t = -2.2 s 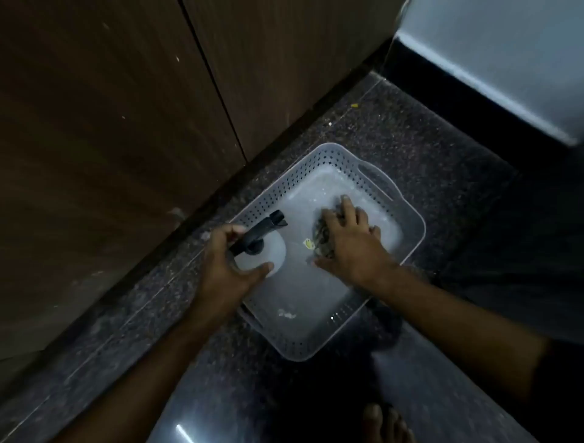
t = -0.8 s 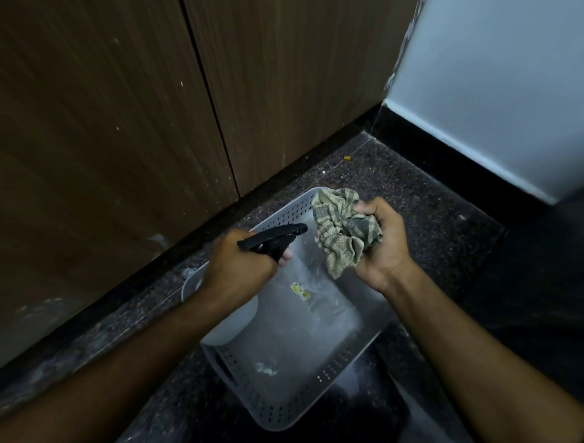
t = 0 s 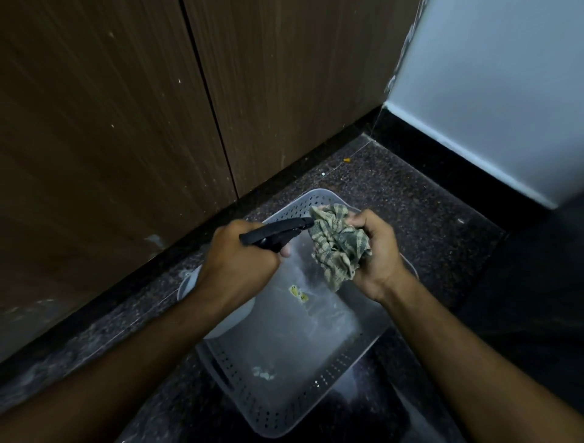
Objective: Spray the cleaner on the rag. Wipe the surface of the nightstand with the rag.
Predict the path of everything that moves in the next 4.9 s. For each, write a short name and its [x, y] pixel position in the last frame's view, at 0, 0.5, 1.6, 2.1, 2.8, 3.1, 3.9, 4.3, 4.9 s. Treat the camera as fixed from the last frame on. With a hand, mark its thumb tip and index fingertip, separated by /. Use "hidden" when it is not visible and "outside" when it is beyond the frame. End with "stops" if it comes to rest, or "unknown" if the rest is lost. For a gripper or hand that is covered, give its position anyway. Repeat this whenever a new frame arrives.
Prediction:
white spray bottle with black trigger: [239, 282] [234, 291] [228, 289] [226, 294] [228, 296] [221, 285] [254, 259] stops
crumpled checkered rag: [339, 244] [344, 234] [338, 242] [341, 237] [331, 241] [335, 240] [356, 200] outside hidden
left hand: [274, 255]/[293, 250] [277, 269]/[295, 271] [276, 248]/[274, 246] [288, 270]/[286, 274] [272, 260]/[283, 262] [261, 246]/[271, 240] [290, 303]/[270, 308] outside unknown
right hand: [345, 220]/[315, 215] [351, 209]/[327, 206] [346, 218]/[317, 215] [349, 215]/[327, 216] [339, 217]/[318, 217] [343, 214]/[314, 215] [366, 169]/[354, 174] unknown

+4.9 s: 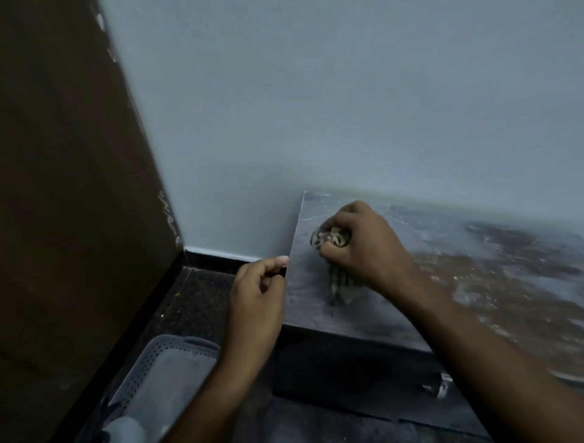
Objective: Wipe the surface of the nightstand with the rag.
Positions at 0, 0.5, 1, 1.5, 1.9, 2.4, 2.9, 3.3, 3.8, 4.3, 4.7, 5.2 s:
crumpled checkered rag: [336, 256] [321, 247] [308, 246] [315, 230] [327, 232] [347, 246] [334, 263] [311, 237] [315, 258] [295, 270] [288, 301] [289, 282]
left hand: [278, 275]/[291, 257] [292, 226]/[293, 231] [273, 239]/[263, 231] [277, 234]/[279, 226] [285, 240]/[284, 230] [299, 242]/[300, 228] [297, 245]/[291, 245] [293, 247]/[295, 250] [287, 247]/[290, 247] [278, 247]/[279, 251] [275, 253]/[280, 257] [272, 259]/[282, 263]
right hand: [321, 246]/[321, 230] [311, 263]/[308, 240] [311, 256]/[304, 238] [320, 234]/[311, 217] [329, 236]/[321, 219] [343, 251]/[338, 234] [337, 271]/[325, 250] [304, 248]/[301, 232] [312, 269]/[305, 245] [298, 277]/[286, 254] [297, 314]/[274, 286] [289, 295]/[275, 275]

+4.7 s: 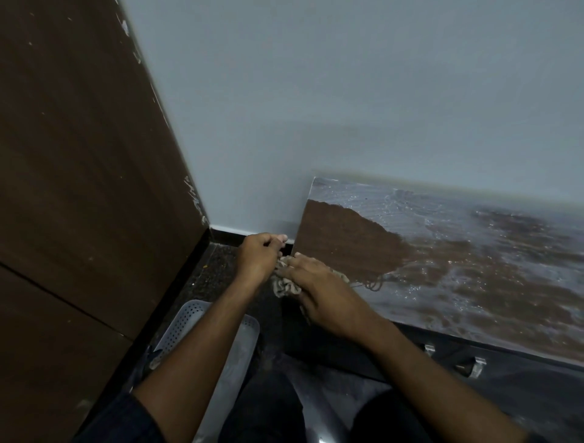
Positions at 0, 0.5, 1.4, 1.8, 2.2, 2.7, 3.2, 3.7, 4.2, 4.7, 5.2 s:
crumpled checkered rag: [289, 278] [292, 262] [286, 265] [291, 268] [336, 264] [381, 264] [408, 270] [410, 286] [382, 306] [329, 223] [305, 274]
left hand: [281, 236]/[286, 240] [278, 242]/[287, 245] [266, 246]/[273, 240] [278, 239]/[288, 234] [306, 245]/[311, 234] [334, 252]/[339, 242] [355, 256]/[359, 246] [364, 258]/[367, 247] [333, 250]/[338, 239] [291, 234]/[289, 224] [277, 249]/[282, 236]
right hand: [296, 289]/[278, 265] [291, 273]/[280, 255] [287, 273]/[273, 252] [286, 270]/[278, 253] [343, 277]/[331, 248] [386, 278]/[377, 249] [409, 284]/[402, 257] [414, 300]/[407, 271] [391, 325]/[374, 292] [331, 233]/[326, 212] [316, 288]/[298, 261]

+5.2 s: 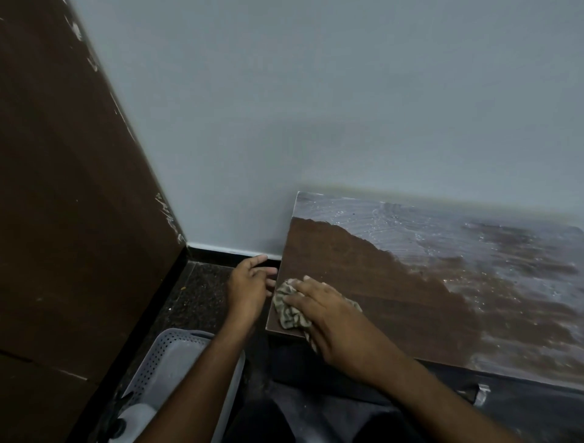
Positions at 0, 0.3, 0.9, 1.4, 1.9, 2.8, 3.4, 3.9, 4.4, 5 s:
crumpled checkered rag: [294, 305] [296, 238] [284, 244] [337, 270] [319, 250] [292, 253] [293, 262] [302, 256] [370, 281] [370, 281]
left hand: [261, 274]/[266, 259] [258, 278]/[264, 258] [269, 254]/[276, 246] [283, 248]/[280, 233] [269, 254]/[271, 242] [258, 275]/[260, 258] [270, 258]/[278, 251] [277, 252]/[281, 244] [300, 251]/[306, 234] [332, 265]/[335, 241]
right hand: [306, 321]/[285, 290] [300, 245]/[291, 221] [290, 250]/[283, 225] [345, 290]/[335, 258] [327, 266]/[316, 236] [296, 264]/[286, 238] [298, 274]/[288, 245] [307, 267]/[298, 238] [374, 296]/[366, 267] [376, 298]/[366, 272]

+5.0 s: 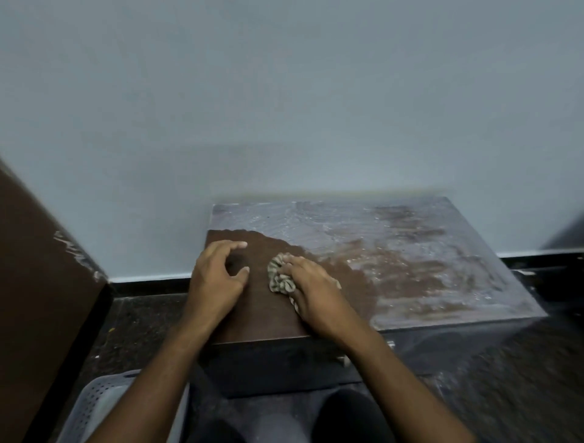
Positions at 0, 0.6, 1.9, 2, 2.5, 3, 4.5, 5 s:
crumpled checkered rag: [285, 275] [335, 308] [265, 271] [258, 280] [211, 224] [213, 214] [252, 213] [259, 212]
left hand: [247, 268]/[246, 245] [298, 284]/[301, 264] [214, 262]/[221, 249] [206, 260]/[211, 238] [200, 237]/[189, 222] [199, 226]/[197, 214] [231, 218]/[225, 207] [238, 218]/[235, 208]
right hand: [292, 289]/[281, 268] [347, 321]/[331, 293] [271, 280]/[256, 252] [266, 294]/[246, 266] [215, 230]/[205, 210] [220, 219]/[210, 206] [265, 222]/[251, 203] [268, 221]/[256, 209]

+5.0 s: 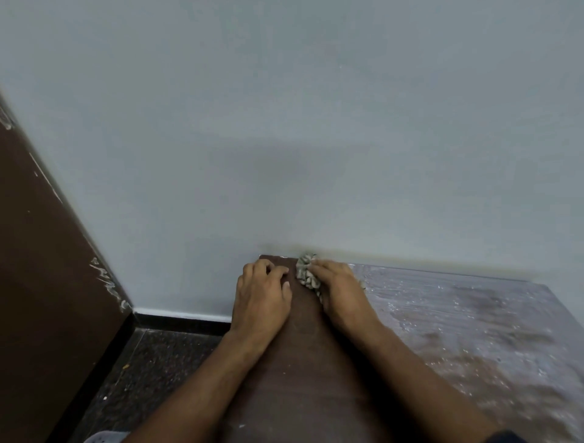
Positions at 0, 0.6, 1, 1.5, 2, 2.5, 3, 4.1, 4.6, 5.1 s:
crumpled checkered rag: [310, 273] [337, 288] [345, 277] [328, 319] [311, 341] [312, 295] [291, 277] [262, 300] [253, 353] [271, 363]
left hand: [287, 280]/[285, 265] [301, 279]/[303, 267] [303, 278]/[304, 270] [296, 281]/[304, 269] [264, 300]/[256, 276] [259, 280]/[253, 267] [251, 281]/[253, 271] [222, 328]/[235, 319] [217, 363]/[227, 350] [225, 365]/[230, 346]
right hand: [320, 287]/[307, 268] [345, 301]/[334, 277] [355, 289]/[341, 271] [339, 335]/[321, 312] [320, 356]/[299, 326] [319, 308]/[306, 284] [301, 286]/[288, 266] [270, 313]/[258, 286] [258, 367]/[245, 331] [279, 383]/[262, 345]

